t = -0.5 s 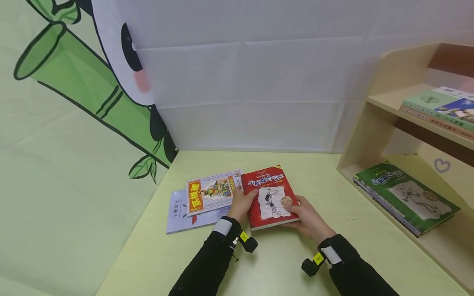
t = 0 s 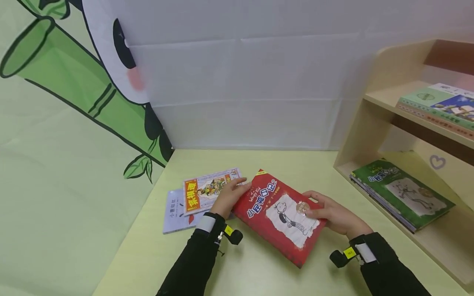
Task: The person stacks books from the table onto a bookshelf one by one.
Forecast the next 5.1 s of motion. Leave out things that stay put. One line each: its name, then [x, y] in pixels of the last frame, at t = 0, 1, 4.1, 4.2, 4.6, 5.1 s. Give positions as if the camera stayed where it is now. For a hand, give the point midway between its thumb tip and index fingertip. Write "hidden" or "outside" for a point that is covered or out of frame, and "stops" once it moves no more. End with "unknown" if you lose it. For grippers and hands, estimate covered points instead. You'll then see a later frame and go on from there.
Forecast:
red book with cartoon boy cover: [281, 216] [286, 205] [403, 195] [403, 195] [401, 192] [397, 187]
left hand: [242, 180] [254, 187] [353, 188] [353, 187] [343, 187] [314, 197]
right hand: [292, 205] [306, 192] unknown

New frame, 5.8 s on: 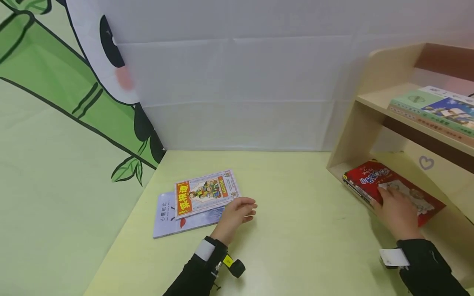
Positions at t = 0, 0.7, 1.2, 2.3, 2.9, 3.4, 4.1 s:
white book with orange and yellow title: [207, 192] [207, 192] [208, 192] [217, 185] [271, 195] [290, 190] [353, 155]
left hand: [247, 203] [183, 203] [173, 198] [190, 182] [237, 183] [250, 182] [300, 147]
right hand: [368, 198] [369, 193] [351, 187] [310, 203] [297, 196] [311, 193] [384, 159]

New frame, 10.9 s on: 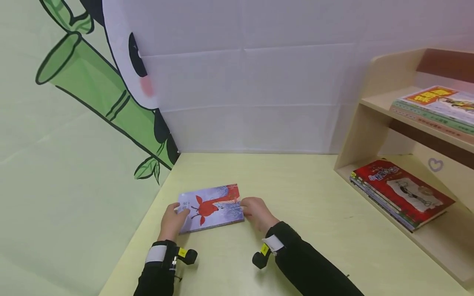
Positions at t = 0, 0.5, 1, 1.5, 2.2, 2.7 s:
lavender book with red deer cover: [211, 208] [226, 208] [239, 210] [259, 204] [296, 191] [349, 160]
left hand: [176, 207] [189, 205] [205, 209] [222, 199] [260, 185] [303, 150]
right hand: [232, 204] [249, 199] [252, 198] [275, 193] [318, 184] [376, 156]

